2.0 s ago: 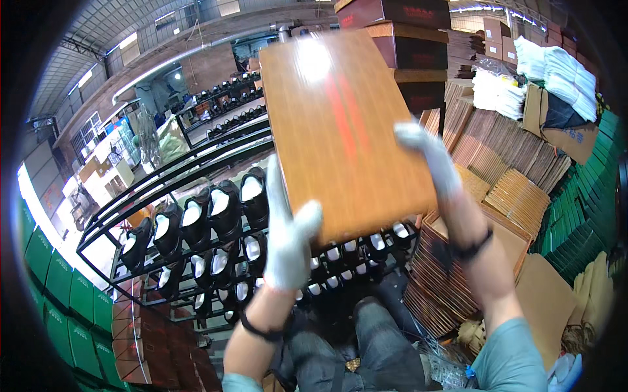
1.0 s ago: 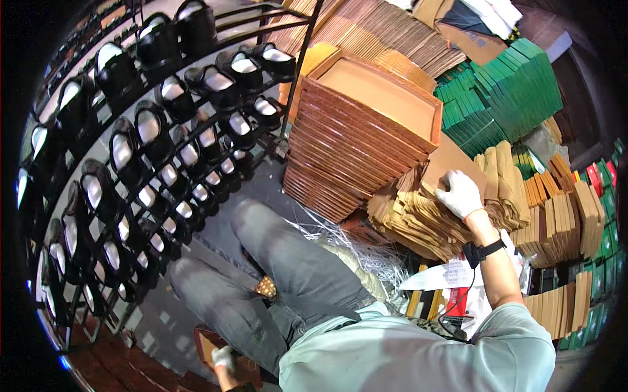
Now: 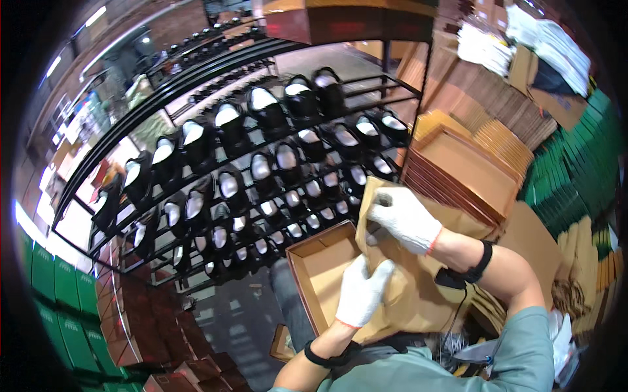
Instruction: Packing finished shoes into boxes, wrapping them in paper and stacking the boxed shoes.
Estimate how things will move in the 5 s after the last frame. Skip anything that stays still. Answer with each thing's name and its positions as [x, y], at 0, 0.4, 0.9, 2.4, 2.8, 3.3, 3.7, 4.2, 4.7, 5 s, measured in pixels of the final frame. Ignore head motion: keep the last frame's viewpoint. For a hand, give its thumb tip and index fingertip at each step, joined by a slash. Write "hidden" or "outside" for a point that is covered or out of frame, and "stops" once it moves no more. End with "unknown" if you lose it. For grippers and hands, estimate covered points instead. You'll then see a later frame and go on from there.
maroon shoebox base: [329, 274] [329, 274] [329, 274] [329, 274] [329, 274] [329, 274] [329, 274] [329, 274] [326, 294] [352, 302]
tan wrapping sheet: [417, 265] [328, 287] [326, 289] [342, 282] [336, 274] [341, 268] [337, 278] [339, 310] hidden hidden
black leather shoe: [329, 91] [330, 81] [341, 98] [389, 233] [356, 241] [369, 233] [363, 253] [369, 282] hidden hidden
golden shoebox lid: [466, 169] [466, 169] [466, 169] [466, 169] [466, 169] [466, 169] [466, 169] [461, 164] [374, 282] [352, 295]
left hand: [387, 268]/[381, 254] [288, 294]/[289, 285] [286, 301]/[284, 294] [361, 280]/[342, 269] [377, 281]/[368, 271] [382, 306]/[379, 275] [391, 316]/[383, 314] [353, 275]/[348, 246] [361, 347]/[313, 312] [304, 262]/[319, 257]
right hand: [371, 208]/[368, 206] [298, 106]/[308, 84] [314, 84]/[320, 79] [410, 247]/[403, 219] [387, 188]/[363, 189] [384, 192]/[379, 193] [351, 229]/[350, 222] [470, 207]/[470, 180] [425, 301]/[427, 286] [369, 256]/[373, 213]

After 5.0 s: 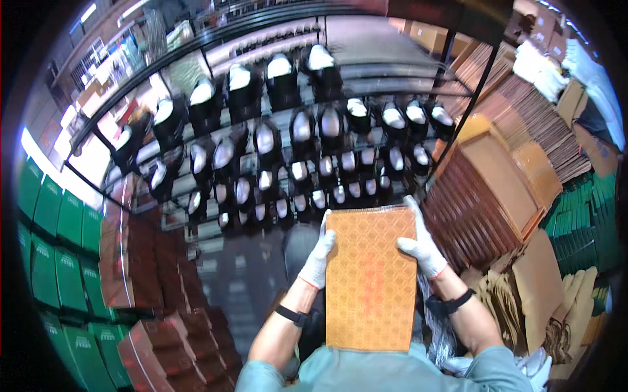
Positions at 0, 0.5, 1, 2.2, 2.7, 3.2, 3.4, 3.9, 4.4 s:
maroon shoebox base: [371, 284] [374, 283] [405, 140] hidden hidden hidden hidden outside outside
golden shoebox lid: [371, 277] [388, 276] [474, 90] hidden hidden hidden hidden hidden hidden
maroon shoebox base: hidden hidden hidden [277, 319] [277, 250] [353, 259] [356, 266] stops
tan wrapping sheet: [538, 284] [538, 284] [538, 284] [538, 284] [537, 273] [521, 272] [468, 247] [354, 252] [357, 254]
left hand: [329, 233]/[343, 231] [343, 230]/[346, 218] [376, 199]/[341, 121] [298, 309]/[293, 308] [286, 306]/[288, 301] [365, 321]/[376, 278] [449, 277]/[440, 244] [322, 275]/[305, 269] [322, 276]/[307, 268]
right hand: [399, 241]/[409, 200] [409, 247]/[415, 217] [474, 215]/[463, 143] [455, 277]/[458, 271] [525, 281]/[527, 282] [528, 243]/[528, 246] [455, 208]/[452, 212] [270, 72]/[299, 60] [291, 76]/[302, 67]

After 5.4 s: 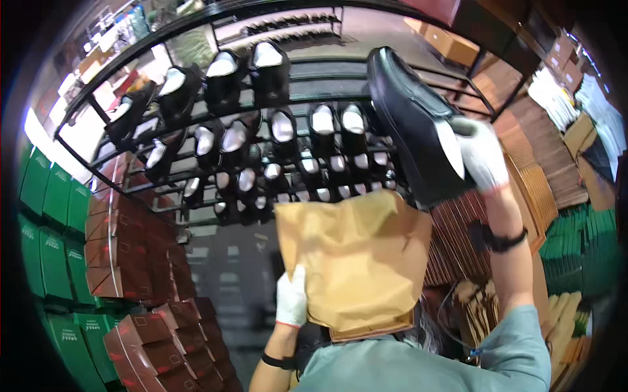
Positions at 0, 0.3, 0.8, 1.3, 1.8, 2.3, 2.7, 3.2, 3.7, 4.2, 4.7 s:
maroon shoebox base: [371, 328] [371, 328] [371, 328] [371, 328] [371, 328] [378, 275] [387, 294] [395, 293] [386, 281] hidden outside
tan wrapping sheet: [353, 260] [338, 271] [365, 282] [380, 261] [369, 296] [363, 278] hidden hidden hidden hidden hidden
black leather shoe: [412, 132] [372, 267] hidden hidden hidden hidden hidden hidden hidden hidden hidden
black leather shoe: [437, 113] [440, 237] [403, 254] [424, 237] [399, 267] [399, 267] hidden hidden hidden hidden hidden
golden shoebox lid: [513, 205] [513, 205] [513, 205] [513, 205] [513, 205] [510, 195] [390, 289] [396, 285] [390, 274] hidden hidden
left hand: [303, 266]/[312, 263] [307, 264]/[315, 269] [407, 341]/[421, 312] [410, 299]/[421, 280] [375, 267]/[373, 236] [345, 299]/[325, 272] [355, 263]/[354, 243] [353, 261]/[352, 229] [364, 323]/[357, 285] unknown
right hand: [445, 137]/[439, 128] [452, 263]/[447, 243] [392, 251]/[400, 247] [427, 230]/[426, 223] [440, 234]/[434, 210] [534, 244]/[526, 230] [415, 268]/[428, 225] [423, 262]/[426, 231] [411, 285]/[425, 240] unknown

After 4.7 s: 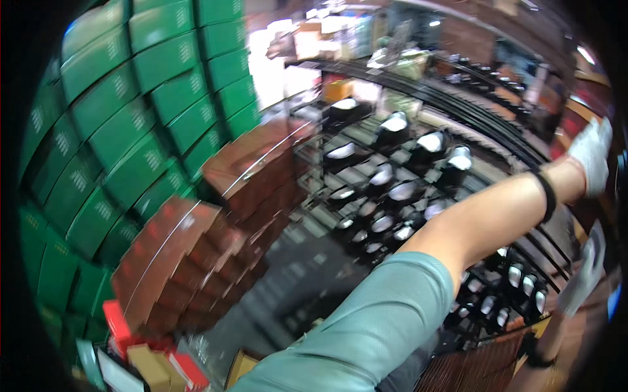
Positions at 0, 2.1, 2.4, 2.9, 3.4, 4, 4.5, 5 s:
bundle of nested maroon boxes: [182, 265] [309, 296] [321, 277] [280, 260] [277, 263] [288, 260] [298, 275] [299, 269]
white plastic strap: [162, 250] [246, 289] [261, 271] [252, 235] [280, 222] [394, 269] hidden hidden
maroon shoebox base: hidden [390, 239] [399, 233] [289, 259] [278, 261] [285, 254] [288, 256] [342, 232]
left hand: [602, 185]/[609, 148] [243, 307]/[252, 309] [271, 290]/[276, 292] [263, 270]/[258, 250] [268, 279]/[276, 271] [260, 280]/[266, 275] [245, 271]/[253, 276] [353, 280]/[350, 256]
right hand: [587, 253]/[593, 234] [453, 255]/[429, 203] [367, 223]/[368, 225] [294, 251]/[304, 249] [317, 241]/[322, 240] [441, 296]/[441, 304] outside outside

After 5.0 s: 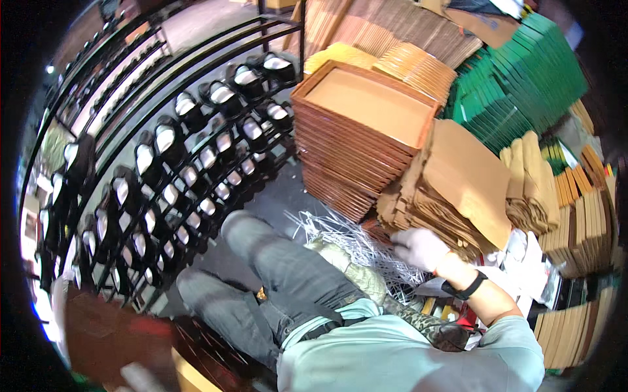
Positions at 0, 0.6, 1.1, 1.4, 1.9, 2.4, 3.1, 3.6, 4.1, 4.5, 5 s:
maroon shoebox base: [123, 343] [245, 271] stops
tan wrapping sheet: [469, 181] [464, 163] [466, 174] [452, 187] [259, 263] [239, 279] [236, 274] [229, 282] [219, 298] [239, 267] [236, 260]
black leather shoe: hidden hidden hidden hidden [50, 212] [60, 208] [69, 189] [74, 188] [187, 245] hidden hidden
black leather shoe: hidden hidden hidden hidden [63, 179] [67, 170] [84, 160] [96, 154] [193, 204] [153, 238] [177, 233]
left hand: [147, 365]/[128, 361] [302, 328]/[289, 303] [340, 301]/[336, 278] [364, 289]/[344, 243] [228, 289]/[233, 285] [228, 302]/[234, 304] [230, 301]/[235, 303] [220, 304]/[225, 305] [182, 318]/[188, 315] [293, 264]/[263, 256] [297, 300]/[282, 268]
right hand: [401, 248]/[400, 240] [456, 180]/[455, 184] [440, 193]/[445, 190] [421, 182]/[421, 190] [136, 159]/[142, 134] [45, 203]/[61, 159] [62, 167]/[69, 155] [79, 152]/[82, 144] [237, 221]/[222, 201] [237, 215]/[172, 224] [200, 227]/[184, 234]

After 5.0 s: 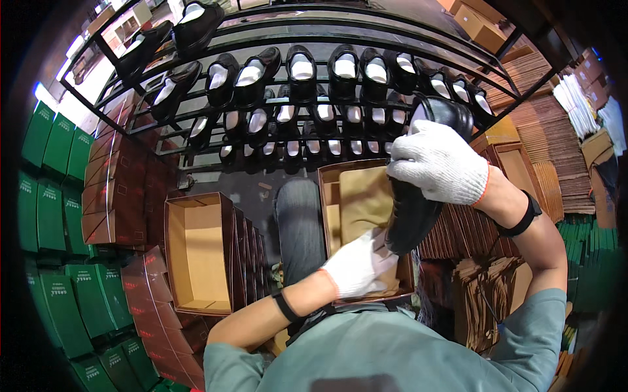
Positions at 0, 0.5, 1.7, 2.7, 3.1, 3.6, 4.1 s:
maroon shoebox base: [365, 230] [365, 230] [381, 256] hidden hidden hidden hidden
tan wrapping sheet: [365, 216] [353, 196] hidden hidden hidden hidden hidden
black leather shoe: [424, 176] [398, 223] hidden hidden hidden hidden hidden
golden shoebox lid: [515, 176] [515, 176] [383, 247] hidden hidden hidden hidden
maroon shoebox base: [199, 255] [199, 255] [199, 255] hidden hidden [193, 227] [362, 210]
tan wrapping sheet: [529, 289] [529, 289] [529, 289] [529, 289] [529, 289] [523, 274] [521, 287]
left hand: [382, 285]/[396, 253] [364, 259]/[368, 249] [349, 200]/[347, 171] unknown
right hand: [416, 182]/[403, 175] [379, 228]/[372, 219] [422, 213]/[424, 175] unknown

